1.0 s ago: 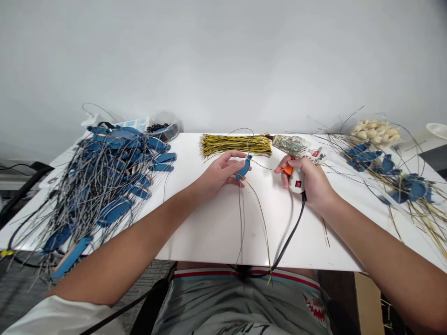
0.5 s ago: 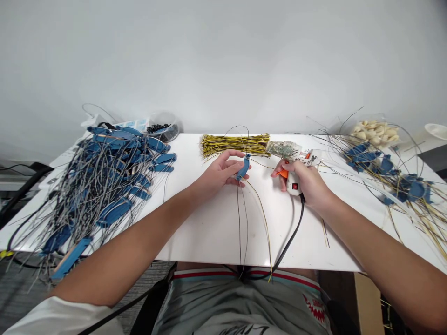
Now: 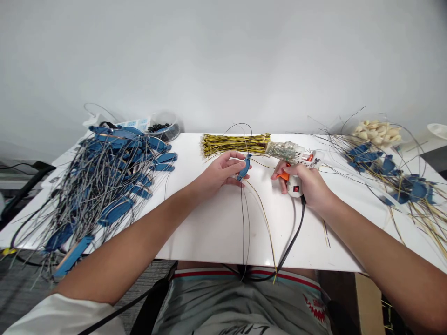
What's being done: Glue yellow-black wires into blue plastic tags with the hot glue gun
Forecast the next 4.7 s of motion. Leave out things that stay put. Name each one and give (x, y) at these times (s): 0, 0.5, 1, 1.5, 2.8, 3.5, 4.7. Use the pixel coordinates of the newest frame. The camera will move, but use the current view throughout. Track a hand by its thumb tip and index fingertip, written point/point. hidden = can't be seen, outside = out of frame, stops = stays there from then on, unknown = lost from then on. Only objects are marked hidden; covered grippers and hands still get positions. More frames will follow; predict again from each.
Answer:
right hand: (283, 170)/(279, 175) (282, 167)/(277, 173) (285, 161)/(279, 168) (288, 153)/(281, 164) (254, 167)/(261, 181) (249, 180)/(251, 187) (250, 181)/(253, 189)

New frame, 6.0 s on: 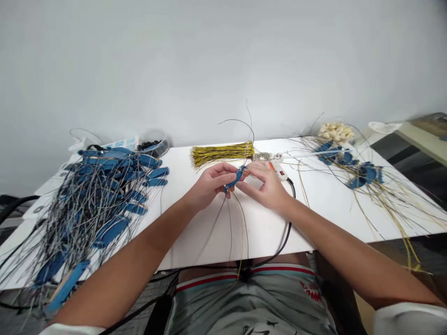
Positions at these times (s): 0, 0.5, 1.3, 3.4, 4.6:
white hot glue gun: (274, 162) (274, 162) (274, 162) (260, 150) (271, 144)
blue plastic tag with wires: (235, 178) (246, 173) (354, 163) hidden hidden
left hand: (235, 176)/(236, 174) (230, 166)/(239, 177) (228, 164)/(234, 170) (215, 169)/(216, 172) unknown
right hand: (238, 183)/(242, 183) (253, 173)/(251, 177) (358, 161)/(364, 166) (253, 163)/(256, 160) (266, 154)/(265, 148)

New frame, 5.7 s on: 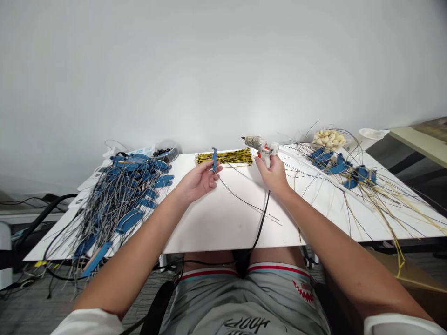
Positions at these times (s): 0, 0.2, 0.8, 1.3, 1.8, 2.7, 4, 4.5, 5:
white hot glue gun: (263, 148) (264, 148) (267, 151) (268, 154) (265, 153) hidden (270, 159) (268, 156) (268, 156)
blue plastic tag with wires: (214, 160) (215, 173) (218, 173) (215, 166) (214, 166) (213, 163) (202, 156) (208, 160) (210, 161)
bundle of yellow-black wires: (225, 157) (225, 157) (225, 157) (225, 157) (220, 158) (206, 167) stops
loose yellow wire scrap: hidden hidden (293, 222) (293, 222) (293, 222) (293, 222) (293, 222) (324, 223) (337, 224)
left hand: (215, 161)/(218, 164) (216, 175)/(217, 177) (226, 174)/(225, 174) (220, 168)/(223, 165) (219, 168)/(222, 166) (218, 165)/(219, 166) (204, 155)/(205, 160) (210, 158)/(209, 165) (213, 161)/(212, 168)
right hand: (257, 158)/(258, 151) (257, 158)/(258, 152) (263, 153)/(267, 160) (269, 152)/(264, 159) (234, 170)/(234, 150) unknown

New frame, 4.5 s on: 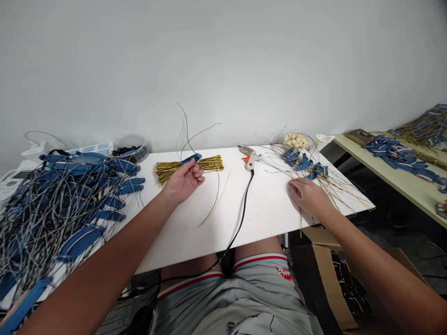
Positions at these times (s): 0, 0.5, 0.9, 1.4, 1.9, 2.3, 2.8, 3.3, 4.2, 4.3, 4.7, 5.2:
blue plastic tag with wires: (191, 160) (194, 161) (196, 162) (196, 162) (196, 162) (197, 163) (197, 164) (197, 163) (203, 169) (207, 172) (206, 182) (202, 181)
loose yellow wire scrap: (300, 212) (309, 212) (317, 211) (326, 210) (330, 214) (334, 229) (338, 238) (337, 281) hidden hidden hidden hidden
left hand: (194, 159)/(192, 166) (198, 161)/(195, 169) (199, 162)/(197, 171) (199, 162)/(197, 170) (200, 162)/(198, 170) (201, 163)/(199, 171) (202, 163)/(200, 170) (201, 163)/(200, 170) (211, 172)/(214, 165) (215, 175)/(218, 168) (198, 161)/(219, 174) (203, 173)/(215, 173)
right hand: (293, 188)/(289, 187) (310, 186)/(313, 186) (300, 181)/(304, 181) (308, 179)/(313, 183) (311, 187)/(320, 189) (318, 197)/(327, 198) (327, 207)/(334, 214) (332, 262)/(340, 270) (212, 169)/(217, 183) (214, 173)/(221, 185) (216, 178)/(218, 190) (217, 186)/(226, 193)

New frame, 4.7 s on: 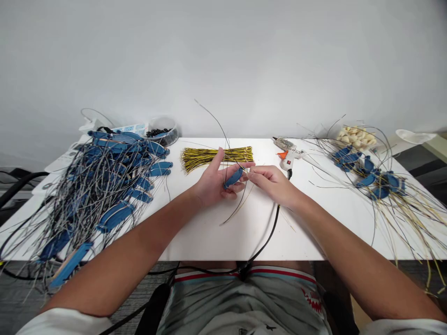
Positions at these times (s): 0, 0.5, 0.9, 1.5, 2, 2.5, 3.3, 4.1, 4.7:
white hot glue gun: (288, 152) (288, 152) (288, 152) (288, 152) (289, 151) (290, 144) (294, 126) (269, 174) (274, 180)
blue plastic tag with wires: (234, 177) (229, 174) (232, 176) (231, 175) (226, 169) (224, 169) (220, 165) (225, 172) (230, 178)
left hand: (228, 150)/(250, 169) (231, 164)/(246, 167) (236, 169)/(239, 175) (236, 166)/(243, 169) (231, 161)/(235, 163) (228, 159)/(232, 161) (223, 156)/(227, 158) (228, 162)/(234, 165) (234, 169)/(237, 171)
right hand: (247, 174)/(247, 188) (247, 183)/(257, 194) (247, 180)/(241, 188) (254, 178)/(265, 183) (285, 155)/(298, 167) unknown

